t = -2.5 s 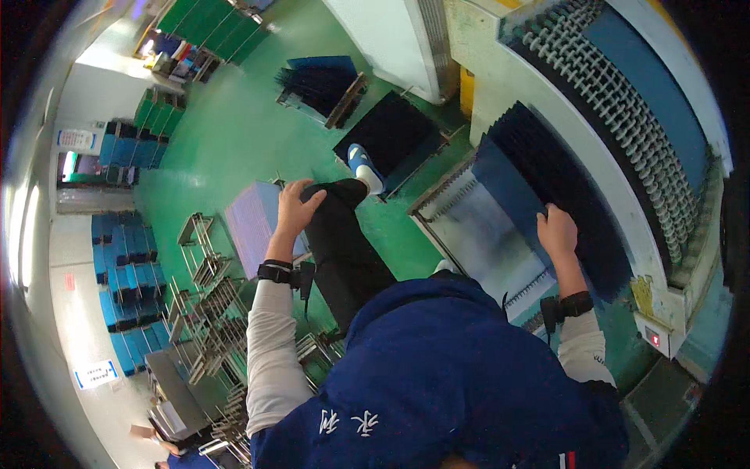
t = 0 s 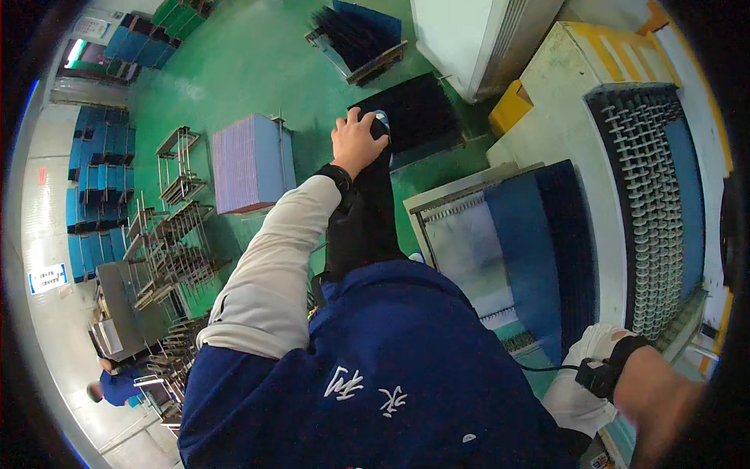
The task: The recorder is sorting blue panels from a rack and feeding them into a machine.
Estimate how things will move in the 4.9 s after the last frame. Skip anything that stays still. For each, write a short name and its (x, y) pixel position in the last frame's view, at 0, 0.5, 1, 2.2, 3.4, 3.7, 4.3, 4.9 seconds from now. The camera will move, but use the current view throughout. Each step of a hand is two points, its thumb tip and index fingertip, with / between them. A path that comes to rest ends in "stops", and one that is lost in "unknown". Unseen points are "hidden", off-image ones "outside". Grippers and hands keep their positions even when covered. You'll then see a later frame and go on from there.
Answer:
blue panel: (525, 258) (525, 258) (525, 258) (526, 248) (633, 245) (659, 234) (659, 224) (668, 221)

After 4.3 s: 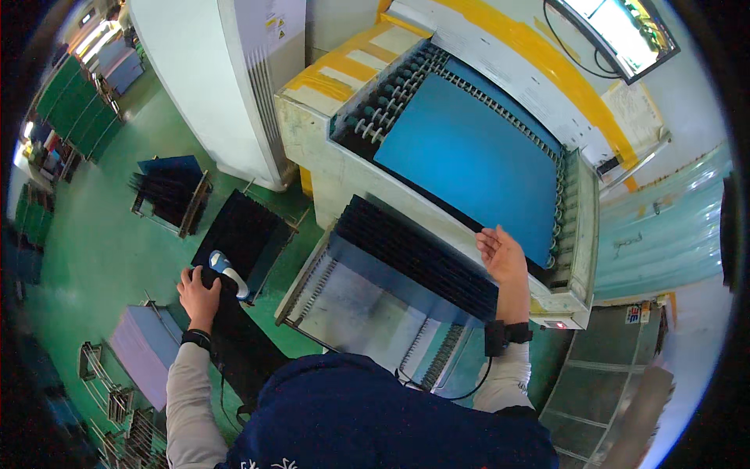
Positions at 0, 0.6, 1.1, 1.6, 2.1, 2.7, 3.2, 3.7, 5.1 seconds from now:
blue panel: (471, 164) (479, 153) (480, 152) (482, 144) stops
right hand: (500, 225)/(485, 231) (473, 197)/(486, 182) (472, 193)/(485, 179) (416, 271)/(422, 250) (403, 303)/(406, 283) (400, 297)/(404, 281) (414, 291)/(420, 282) (408, 285)/(418, 276) (407, 283)/(417, 280)

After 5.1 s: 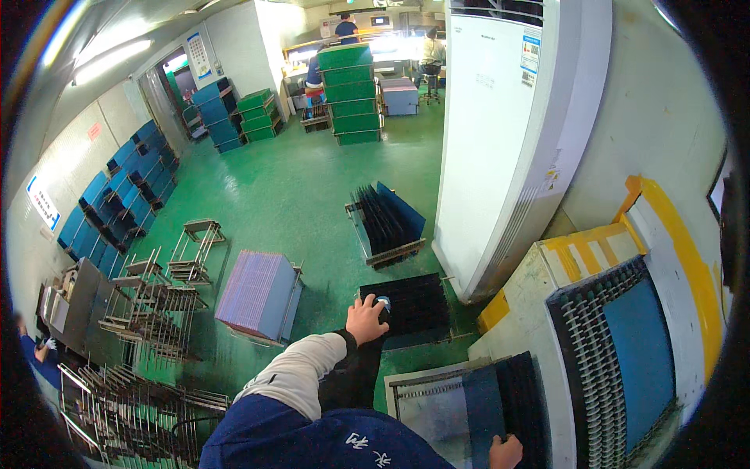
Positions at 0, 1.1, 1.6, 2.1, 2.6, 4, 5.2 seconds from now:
blue panel: (484, 416) (484, 416) (484, 416) (484, 416) (484, 416) (485, 425) (606, 391)
left hand: (384, 325)/(382, 303) (393, 325)/(393, 305) (394, 325)/(393, 305) (394, 325)/(392, 306) (391, 331)/(391, 310) (383, 326)/(395, 317) (379, 312)/(396, 302)
right hand: (497, 437)/(504, 440) (497, 436)/(504, 439) (496, 436)/(504, 439) (496, 440)/(507, 441) (500, 436)/(506, 440) (496, 443)/(507, 442) outside/(599, 462)

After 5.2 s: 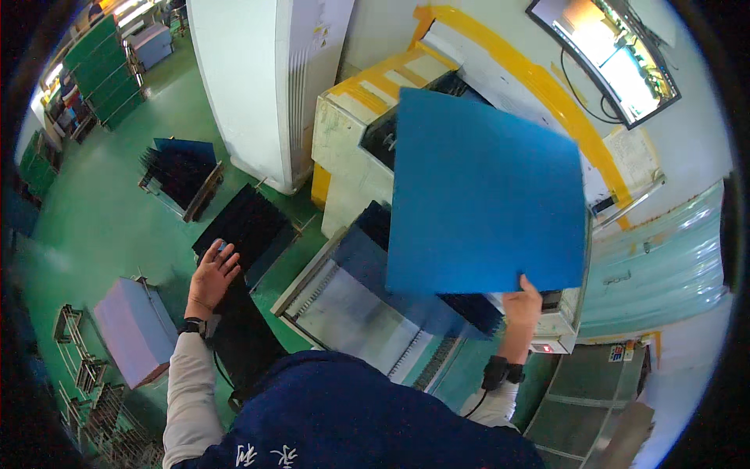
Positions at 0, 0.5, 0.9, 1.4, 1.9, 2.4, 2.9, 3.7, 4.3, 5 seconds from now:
blue panel: (486, 199) (481, 200) (478, 191) (479, 186) (483, 161) stops
left hand: (210, 262)/(221, 240) (212, 261)/(221, 239) (210, 259)/(223, 240) (211, 258)/(222, 241) (213, 255)/(225, 239) (211, 254)/(223, 239) (205, 250)/(225, 241) (199, 248)/(228, 241) (198, 248)/(228, 241) unknown
right hand: (528, 272)/(528, 262) (500, 258)/(497, 261) (483, 252)/(467, 258) (483, 247)/(471, 251) (460, 261)/(450, 267) (424, 295)/(428, 286) (415, 291)/(422, 284) stops

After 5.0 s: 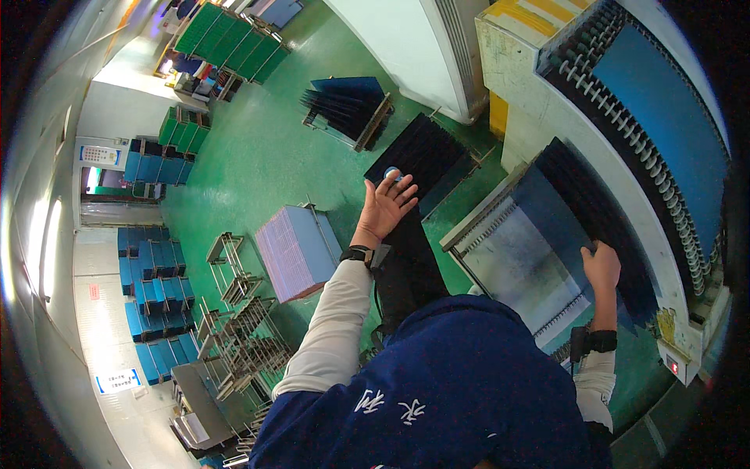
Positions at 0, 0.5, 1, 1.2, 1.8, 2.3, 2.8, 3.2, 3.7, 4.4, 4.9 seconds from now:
blue panel: (555, 226) (555, 226) (555, 226) (555, 226) (555, 226) (555, 226) (555, 226) (555, 226) (546, 233) (528, 258) (651, 195)
right hand: (585, 250)/(596, 245) (585, 250)/(595, 245) (585, 250)/(596, 244) (585, 250)/(597, 244) (585, 250)/(596, 245) (585, 250)/(597, 245) (585, 249)/(598, 245) (586, 248)/(598, 244) (585, 249)/(597, 242) (634, 261)/(648, 261) (688, 290)/(680, 275)

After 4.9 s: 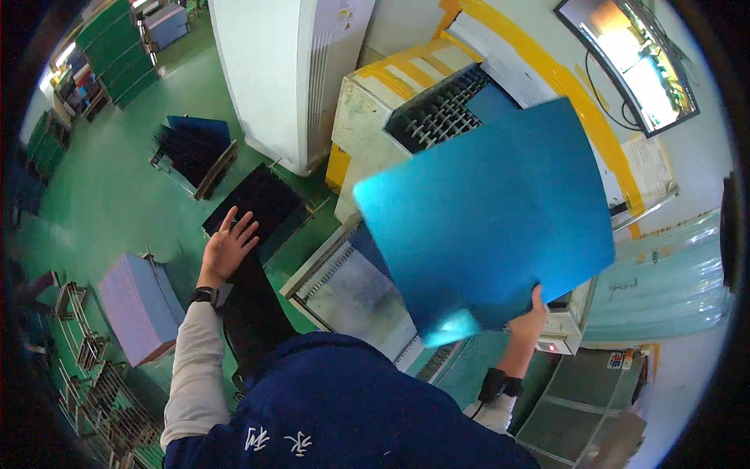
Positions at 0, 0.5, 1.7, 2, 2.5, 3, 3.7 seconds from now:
blue panel: (490, 217) (482, 214) (486, 198) (487, 195) (489, 196) (494, 194) (496, 192)
left hand: (223, 233)/(237, 207) (223, 232)/(235, 208) (207, 223)/(232, 211) (206, 223)/(232, 210) (218, 230)/(233, 212) (224, 238)/(235, 214) (228, 239)/(240, 211)
right hand: (540, 286)/(528, 278) (502, 279)/(497, 275) (492, 249)/(483, 251) (494, 245)/(482, 247) (498, 242)/(486, 244) (503, 238)/(490, 240) (492, 235)/(477, 239)

